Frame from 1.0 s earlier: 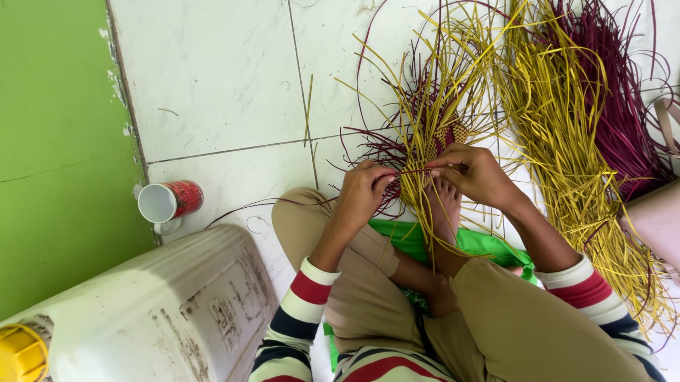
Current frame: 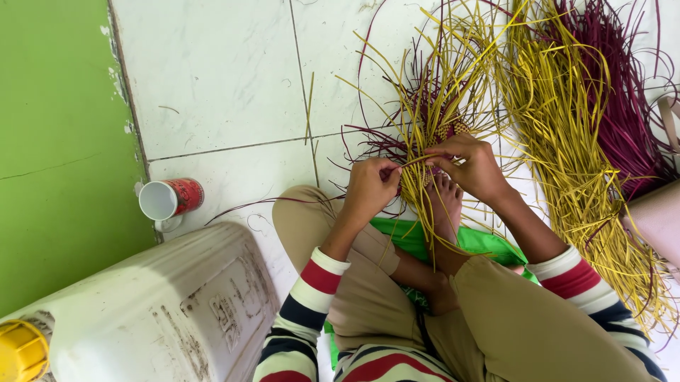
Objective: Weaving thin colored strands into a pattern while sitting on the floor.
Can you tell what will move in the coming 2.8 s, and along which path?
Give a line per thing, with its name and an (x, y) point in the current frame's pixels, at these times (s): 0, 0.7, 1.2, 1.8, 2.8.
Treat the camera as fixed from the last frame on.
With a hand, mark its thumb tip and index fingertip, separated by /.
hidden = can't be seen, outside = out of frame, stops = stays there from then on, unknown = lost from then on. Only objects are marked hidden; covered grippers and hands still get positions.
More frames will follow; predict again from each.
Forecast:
thin maroon strand: (412, 161) (413, 164) (418, 167) (466, 134) (409, 204)
left hand: (399, 171)/(400, 172) (397, 168)/(401, 166) (402, 173)/(405, 170) (338, 174)/(337, 174) (405, 210)/(403, 208)
right hand: (429, 161)/(426, 153) (428, 163)/(424, 158) (436, 169)/(433, 161) (594, 96)/(589, 98) (420, 204)/(419, 204)

